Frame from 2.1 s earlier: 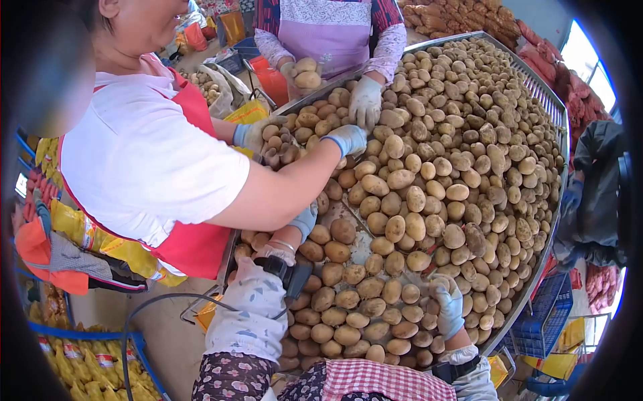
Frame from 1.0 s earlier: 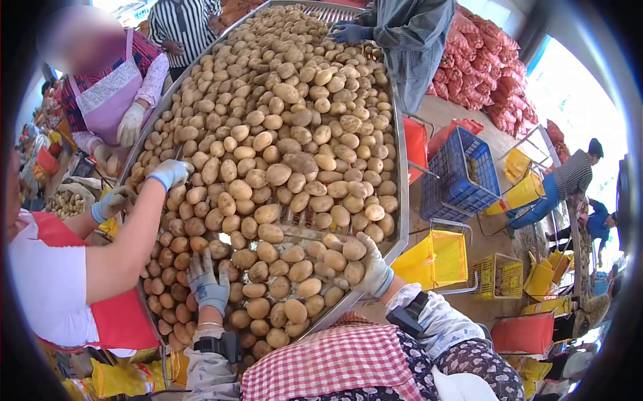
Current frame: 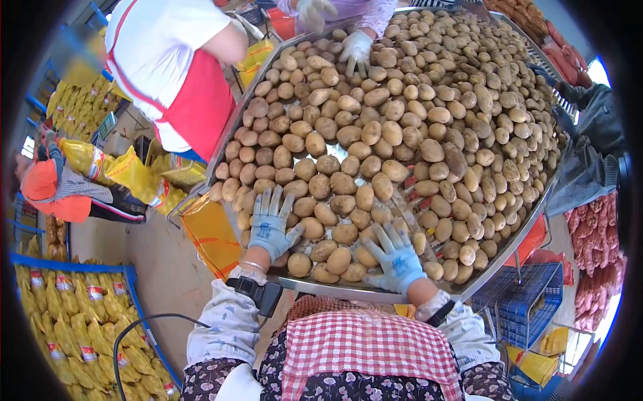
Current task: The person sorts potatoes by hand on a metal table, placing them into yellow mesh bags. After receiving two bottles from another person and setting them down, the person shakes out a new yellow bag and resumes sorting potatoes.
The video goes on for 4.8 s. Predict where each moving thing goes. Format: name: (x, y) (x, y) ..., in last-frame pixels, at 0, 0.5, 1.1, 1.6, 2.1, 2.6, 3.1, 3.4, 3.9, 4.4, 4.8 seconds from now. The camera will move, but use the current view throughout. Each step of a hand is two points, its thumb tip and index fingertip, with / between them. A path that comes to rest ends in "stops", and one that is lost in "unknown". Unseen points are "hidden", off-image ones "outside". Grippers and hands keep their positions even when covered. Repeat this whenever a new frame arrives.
handful of potatoes: hidden hidden hidden hidden (374, 183) (395, 209) (403, 198) (384, 197) (377, 142) (410, 205) (421, 240)
loose heap of potatoes: (306, 221) (275, 216) (271, 211) (289, 197) (293, 182) (289, 186) (294, 186) (295, 163) (289, 188) (289, 188) (297, 186)
left hand: (301, 228)/(291, 194) (290, 252)/(279, 219) (267, 244)/(259, 220) (305, 202)/(292, 181) (332, 172)/(320, 148) (296, 174)/(317, 178) (315, 207)/(305, 198) (362, 149)/(363, 124) (330, 136)/(346, 144) (398, 198)/(405, 165) (344, 199)/(350, 165)
right hand: (368, 278)/(368, 239) (323, 270)/(310, 238) (321, 256)/(306, 224) (387, 170)/(401, 154) (368, 186)/(377, 176) (403, 182)/(384, 186) (392, 199)/(397, 187) (379, 198)/(380, 189) (368, 152)/(379, 133) (444, 196)/(410, 183) (462, 234)/(428, 211)

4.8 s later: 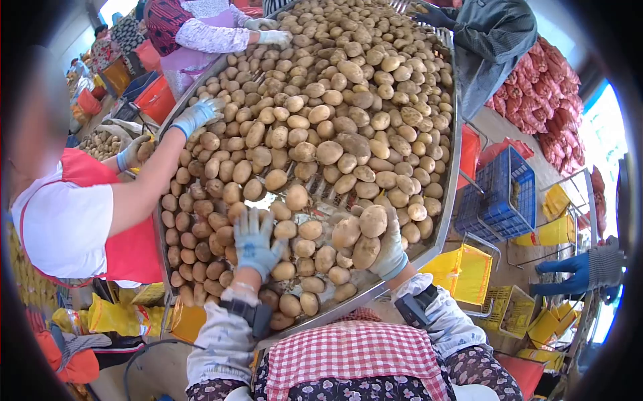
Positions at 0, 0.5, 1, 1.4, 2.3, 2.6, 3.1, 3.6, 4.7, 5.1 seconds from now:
handful of potatoes: (363, 236) (483, 257) hidden hidden hidden hidden hidden hidden hidden hidden
handful of potatoes: hidden hidden hidden hidden hidden hidden (377, 233) (357, 237) (350, 244) (362, 241)
loose heap of potatoes: (241, 251) (254, 260) (262, 257) (287, 263) (269, 258) (260, 261) (265, 276) (263, 279) (258, 261) (249, 260)
left hand: (282, 240)/(268, 211) (314, 301)/(303, 266) (314, 254)/(304, 226) (335, 281)/(318, 251) (324, 215)/(314, 198) (285, 271)/(279, 255) (326, 308)/(316, 282) (327, 304)/(318, 272) (326, 304)/(325, 283) (374, 256)/(368, 228)
right hand: (394, 206)/(353, 208) (504, 246)/(488, 237) (417, 196)/(427, 171) (373, 244)/(371, 220) (373, 261)/(367, 234) (360, 219)/(362, 191) (376, 231)/(368, 219) (354, 236)/(349, 234) (349, 248)/(348, 234) (360, 219)/(334, 225)

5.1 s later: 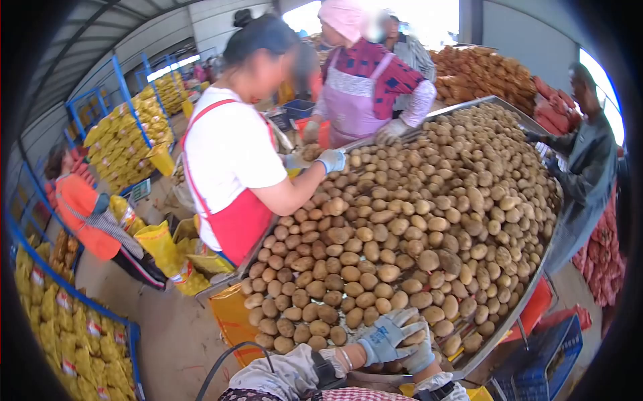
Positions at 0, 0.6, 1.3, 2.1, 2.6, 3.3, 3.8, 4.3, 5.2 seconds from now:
handful of potatoes: (412, 333) (408, 322) (482, 344) hidden hidden (462, 337) (507, 367) (543, 307) hidden
loose heap of potatoes: (321, 306) (321, 306) (327, 289) (319, 297) (315, 293) (316, 300) (318, 287) (308, 302) (316, 320)
left hand: (414, 347)/(423, 324) (397, 343)/(417, 316) (381, 322)/(381, 298) (361, 341)/(370, 317) (350, 338)/(356, 310) (357, 333)/(359, 308) (353, 333)/(360, 305) (354, 331)/(360, 306) (341, 353)/(350, 334)
right hand: (421, 317)/(400, 312) (418, 300)/(402, 291) (479, 343)/(478, 339) (449, 307)/(450, 302) (429, 309)/(433, 302) (462, 331)/(460, 317) (524, 367)/(516, 357) (555, 311)/(550, 310) (423, 300)/(415, 297)

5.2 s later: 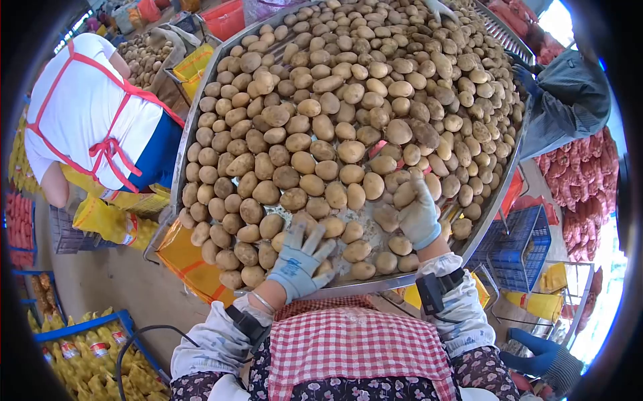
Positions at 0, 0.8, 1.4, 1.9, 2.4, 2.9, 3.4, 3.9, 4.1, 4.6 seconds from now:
handful of small potatoes: hidden (424, 221) (420, 224) (381, 226) (473, 261) hidden hidden hidden hidden hidden
rough brown potato: hidden hidden (303, 211) (305, 222) (371, 243) (428, 239) (551, 258) hidden hidden hidden
loose heap of potatoes: (276, 226) (273, 216) (261, 214) (255, 210) (255, 210) (255, 210) (258, 212) (253, 222) (261, 229) (273, 228)
left hand: (323, 267)/(326, 240) (314, 232)/(316, 207) (315, 220)/(311, 205) (286, 202)/(316, 204) (371, 224)/(380, 233) (436, 229)/(434, 223) (380, 210)/(375, 182) (315, 235)/(307, 200) (231, 225)/(212, 204) (260, 270)/(234, 240)
right hand: (411, 182)/(398, 178) (431, 194)/(414, 181) (403, 233)/(416, 216) (371, 239)/(377, 208) (491, 259)/(471, 239) (506, 223)/(489, 215) (552, 265)/(548, 257) (413, 247)/(418, 238) (406, 254)/(415, 251) (346, 238)/(349, 207)

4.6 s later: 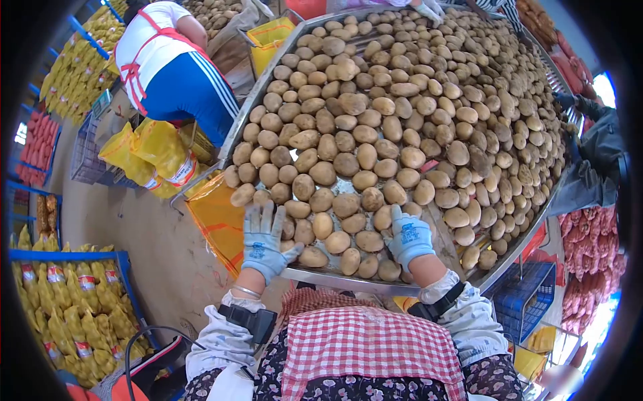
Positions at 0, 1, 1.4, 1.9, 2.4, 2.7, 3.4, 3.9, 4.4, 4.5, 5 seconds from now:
oval potato: hidden hidden hidden hidden hidden (410, 128) (407, 198) (448, 246) (479, 276) (481, 283) (480, 322)
loose heap of potatoes: (306, 211) (307, 203) (303, 206) (306, 196) (313, 190) (314, 198) (311, 193) (331, 193) (345, 189) (338, 185) (331, 196)
left hand: (297, 245)/(282, 208) (313, 223)/(313, 195) (297, 205)/(293, 181) (317, 205)/(309, 193) (326, 218)/(332, 194) (341, 230)/(343, 190) (321, 239)/(329, 209) (372, 243)/(390, 216) (398, 229)/(414, 201) (395, 215)/(408, 185) (371, 239)/(374, 201)
right hand: (387, 236)/(398, 208) (401, 217)/(393, 216) (382, 218)/(384, 212) (388, 217)/(382, 203) (397, 189)/(398, 187) (400, 135)/(409, 127) (437, 195)/(411, 180) (466, 242)/(446, 232) (489, 263)/(479, 262) (492, 270)/(484, 268) (489, 309)/(484, 312)

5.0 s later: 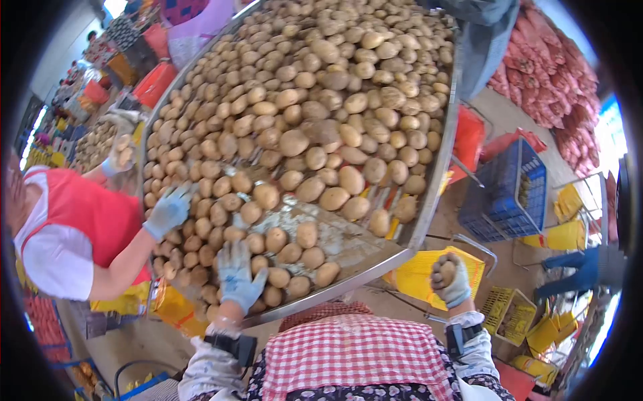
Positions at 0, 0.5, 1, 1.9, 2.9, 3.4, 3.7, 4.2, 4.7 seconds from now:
pair of large potatoes: hidden hidden hidden hidden (338, 251) (448, 262) (449, 276) hidden hidden
large brown potato: hidden hidden hidden hidden (293, 143) (293, 143) (302, 160) (319, 197) (304, 228)
loose heap of potatoes: (231, 251) (233, 248) (218, 242) (201, 234) (215, 241) (217, 233) (209, 208) (204, 226) (204, 226)
left hand: (264, 270)/(243, 241) (290, 276)/(276, 244) (268, 243)/(255, 211) (265, 198)/(258, 177) (313, 211)/(325, 207) (268, 221)/(256, 196) (300, 160)/(294, 129) (299, 181)/(328, 187) (288, 205)/(316, 209)
right hand: (449, 253)/(443, 260) (456, 171)/(461, 157) (336, 236)/(329, 209) (327, 208)/(319, 184) (344, 214)/(318, 224) (466, 235)/(438, 233) (482, 265)/(479, 261) (339, 226)/(345, 184) (298, 230)/(302, 208)

